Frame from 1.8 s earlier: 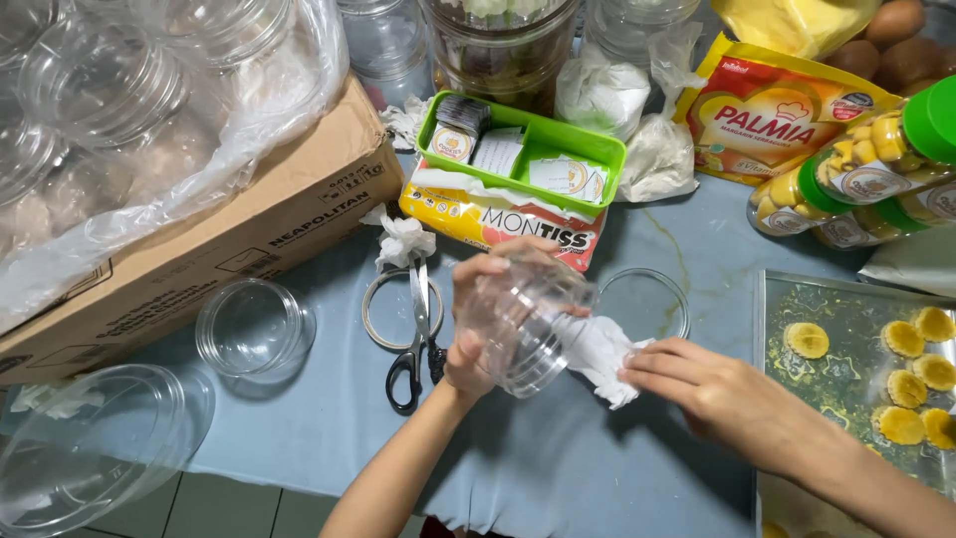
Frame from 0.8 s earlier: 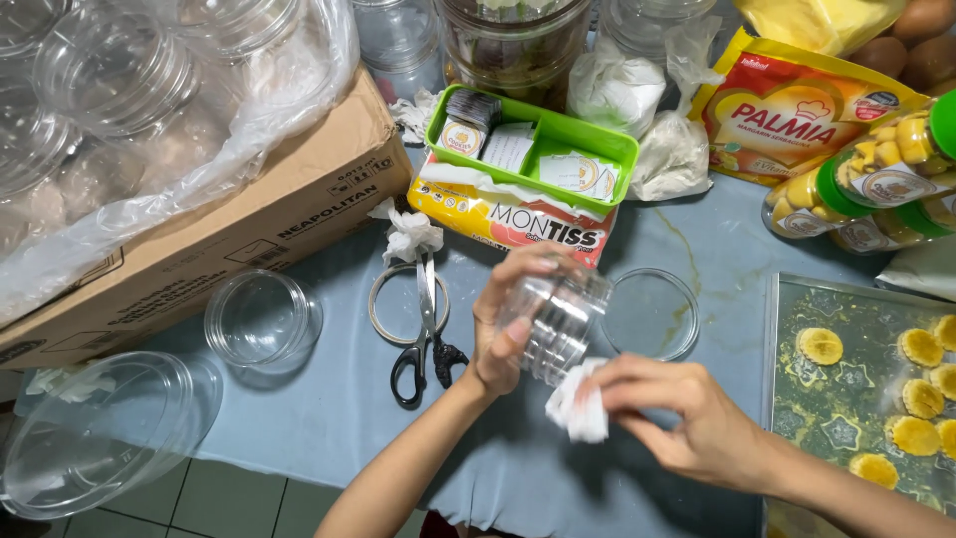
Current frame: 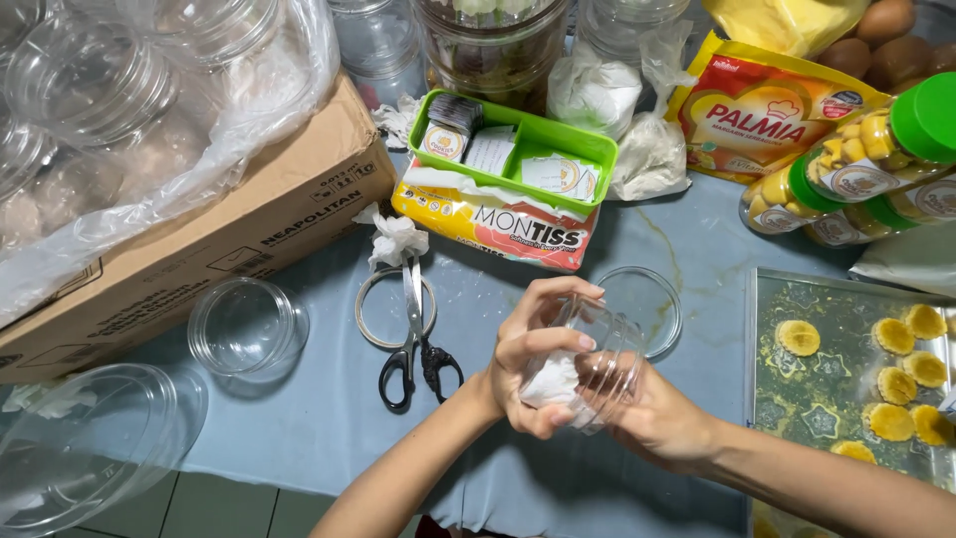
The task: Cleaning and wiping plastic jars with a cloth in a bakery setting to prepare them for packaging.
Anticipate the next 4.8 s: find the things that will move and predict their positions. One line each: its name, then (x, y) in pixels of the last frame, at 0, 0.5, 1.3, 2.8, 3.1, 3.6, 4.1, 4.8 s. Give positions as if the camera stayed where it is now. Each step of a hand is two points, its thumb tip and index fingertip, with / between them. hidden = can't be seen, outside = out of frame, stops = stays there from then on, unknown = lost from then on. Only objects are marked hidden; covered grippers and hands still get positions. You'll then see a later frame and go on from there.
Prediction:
small clear plastic jar: (586, 363) (561, 332) (599, 344) (590, 348) (566, 321) (617, 340) (596, 346) (621, 351)
white wiping tissue: (553, 384) (641, 438) (584, 349) (569, 360) (632, 429) (608, 334) (576, 368) (602, 347)
left hand: (566, 408)/(589, 345) (548, 387)/(559, 318) (609, 412)/(601, 330) (596, 390)/(594, 327) (583, 384)/(564, 282) (601, 407)/(622, 317) (583, 345)/(602, 326) (617, 409)/(624, 334)
right hand: (578, 394)/(572, 401) (645, 421)/(623, 425) (609, 356)/(599, 349) (593, 385)/(598, 399) (646, 414)/(634, 424) (636, 340)/(630, 314) (591, 386)/(574, 390) (621, 360)/(608, 339)

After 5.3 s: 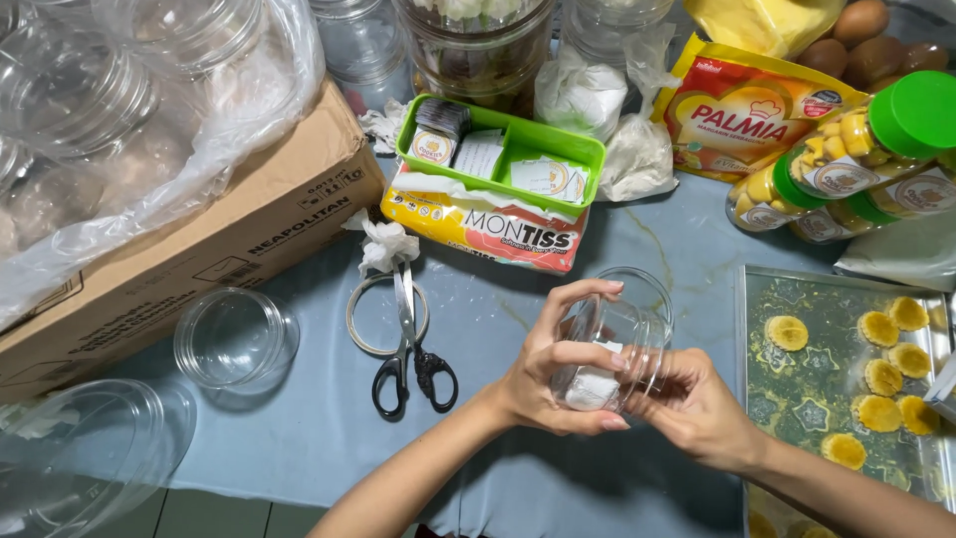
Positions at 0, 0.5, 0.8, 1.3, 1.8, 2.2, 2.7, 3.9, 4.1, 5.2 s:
small clear plastic jar: (609, 356) (558, 315) (577, 355) (610, 361) (567, 324) (578, 353) (589, 350) (590, 325) stops
white wiping tissue: (592, 383) (626, 444) (619, 361) (575, 372) (641, 329) (575, 314) (565, 363) (715, 271) (703, 271) (577, 387)
left hand: (621, 422)/(615, 363) (581, 369)/(562, 315) (598, 431)/(563, 288) (603, 401)/(608, 343) (520, 312)/(555, 268) (557, 337)/(574, 287) (597, 389)/(596, 311) (619, 379)/(575, 274) (619, 372)/(588, 274) (595, 351)/(565, 273)
right hand: (617, 396)/(599, 387) (652, 431)/(662, 450) (633, 363)/(618, 354) (594, 389)/(585, 387) (666, 377)/(650, 372) (588, 339)/(585, 344) (583, 386)/(564, 375) (739, 284)/(715, 257) (720, 304)/(712, 276) (605, 433)/(581, 399)

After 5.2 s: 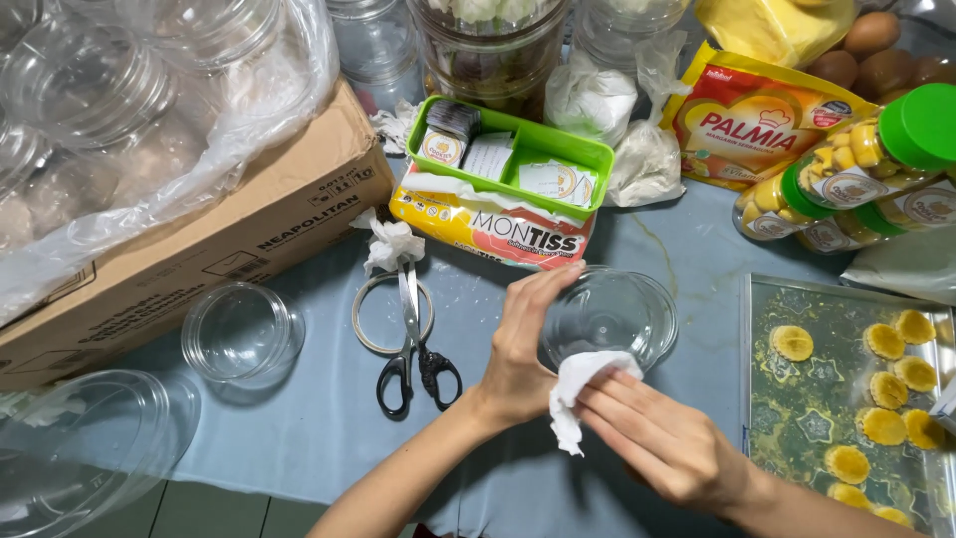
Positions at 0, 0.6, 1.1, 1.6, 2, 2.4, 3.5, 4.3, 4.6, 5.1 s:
small clear plastic jar: (597, 324) (598, 323) (600, 332) (576, 328) (575, 325) (579, 321) (592, 344) (590, 345) (588, 328) (584, 324)
white wiping tissue: (586, 389) (739, 310) (600, 323) (573, 345) (564, 305) (571, 350) (584, 333) (568, 333) (578, 313) (556, 296)
left hand: (604, 353)/(577, 275) (597, 365)/(575, 252) (546, 310)/(606, 287) (533, 323)/(564, 251) (532, 292)/(580, 259) (539, 309)/(573, 260) (558, 315)/(593, 278) (549, 335)/(583, 276) (565, 334)/(576, 267) (530, 311)/(571, 265)
right hand: (613, 436)/(589, 402) (761, 333)/(751, 320) (622, 338)/(600, 337) (599, 369)/(571, 365) (569, 331)/(571, 317) (583, 351)/(563, 341) (614, 351)/(605, 346) (572, 374)/(566, 366) (589, 333)/(591, 331) (578, 346)/(565, 334)

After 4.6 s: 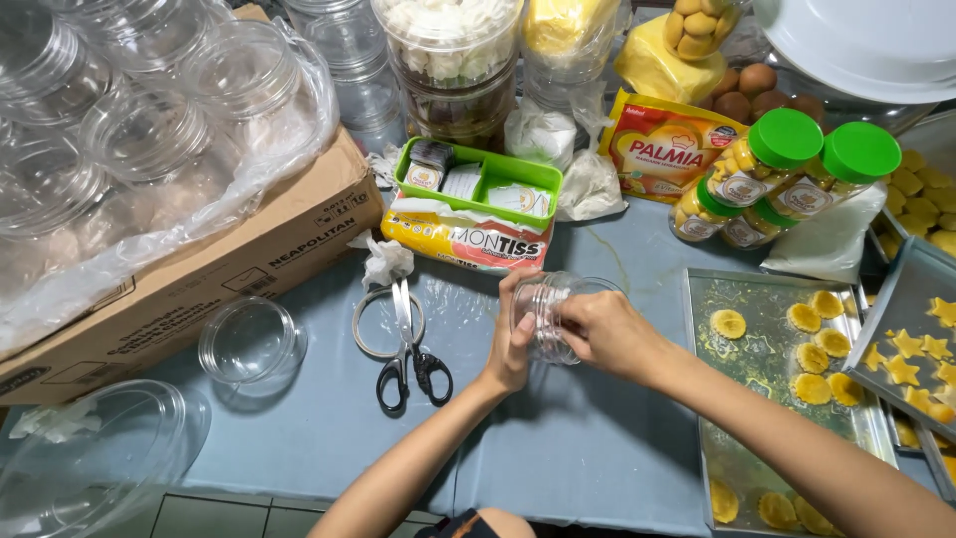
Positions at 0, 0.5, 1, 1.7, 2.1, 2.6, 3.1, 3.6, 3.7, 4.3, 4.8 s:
small clear plastic jar: (550, 317) (549, 318) (555, 318) (552, 310) (578, 322) (590, 319) (602, 313) (596, 311) (595, 315) (583, 325) (571, 316)
white wiping tissue: (544, 311) (522, 293) (541, 341) (544, 309) (573, 302) (581, 303) (595, 294) (584, 297) (585, 300) (571, 315) (563, 313)
left hand: (530, 320)/(538, 269) (502, 309)/(535, 271) (506, 312)/(541, 268) (498, 287)/(533, 253) (543, 300)/(563, 275) (475, 490)/(492, 466) (400, 492)/(395, 511) (512, 322)/(516, 312) (541, 324)/(526, 303) (530, 284)/(570, 275) (549, 296)/(567, 266)
right hand: (554, 327)/(556, 325) (543, 332)/(532, 325) (544, 345)/(538, 336) (553, 330)/(541, 326) (568, 346)/(558, 329) (578, 346)/(555, 319) (601, 343)/(571, 311) (587, 338)/(562, 316) (584, 339)/(561, 316) (581, 349)/(549, 330) (581, 318)/(580, 313)

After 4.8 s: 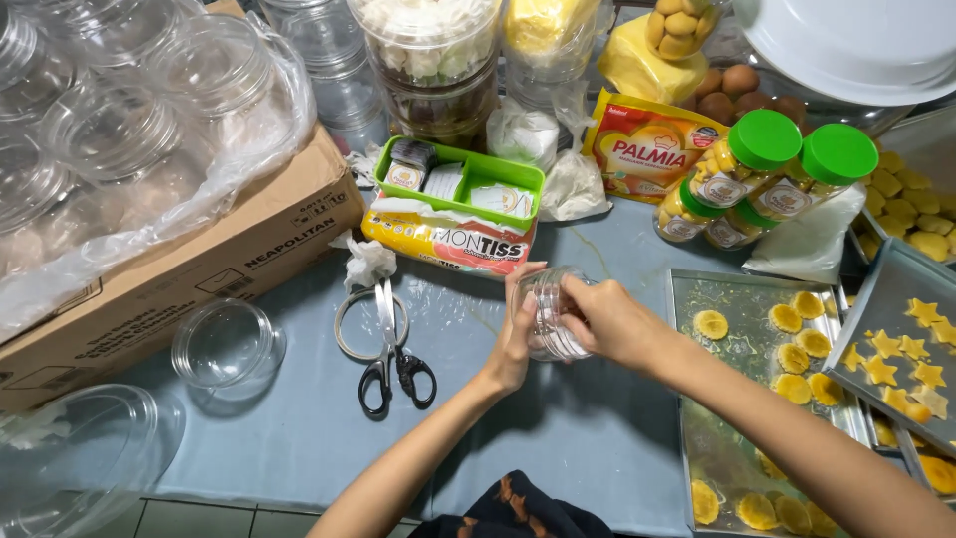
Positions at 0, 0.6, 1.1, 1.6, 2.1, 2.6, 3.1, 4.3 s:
small clear plastic jar: (553, 314) (553, 310) (554, 318) (553, 319) (563, 324) (558, 322) (507, 305) hidden
white wiping tissue: (547, 311) (556, 325) (560, 338) (547, 306) (532, 331) (561, 340) (632, 287) (588, 338)
small clear round lid: (577, 309) (577, 309) (577, 309) (577, 309) (577, 309) (577, 309) (577, 309) (582, 341)
left hand: (530, 294)/(550, 263) (512, 281)/(554, 260) (512, 289)/(555, 269) (506, 292)/(556, 278) (510, 299)/(558, 277) (515, 305)/(547, 276) (513, 336)/(479, 273) (599, 407)/(535, 281)
right hand: (565, 316)/(564, 311) (556, 310)/(531, 297) (570, 350)/(561, 349) (564, 331)/(558, 322) (552, 345)/(548, 349) (574, 336)/(566, 345) (639, 272)/(614, 278) (613, 359)/(561, 322)

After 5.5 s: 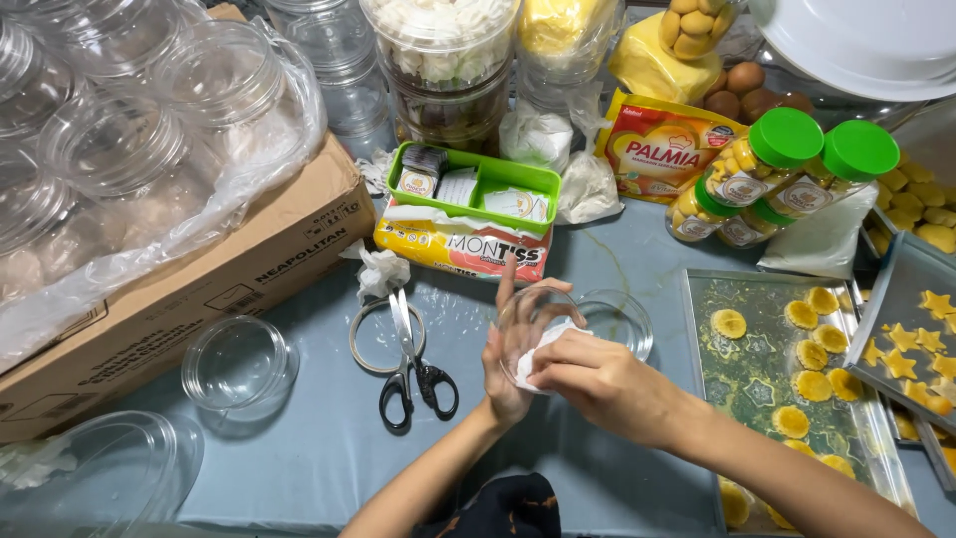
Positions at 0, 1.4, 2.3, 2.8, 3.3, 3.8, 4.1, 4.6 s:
white wiping tissue: (547, 353) (530, 315) (617, 316) (541, 356) (543, 295) (541, 313) (576, 289) (589, 289)
small clear round lid: (541, 339) (534, 339) (570, 348) (543, 315) (554, 339) (535, 322) (539, 324) (513, 304)
left hand: (491, 329)/(511, 257) (490, 315)/(539, 282) (543, 372)/(587, 311) (484, 297)/(546, 254) (506, 308)/(571, 280) (484, 307)/(549, 274) (481, 306)/(546, 267) (447, 294)/(514, 246)
right hand: (544, 377)/(540, 381) (498, 420)/(519, 330) (595, 343)/(600, 330) (544, 376)/(524, 373) (549, 322)/(531, 316) (544, 342)/(526, 336) (570, 319)/(555, 313) (601, 298)/(595, 297)

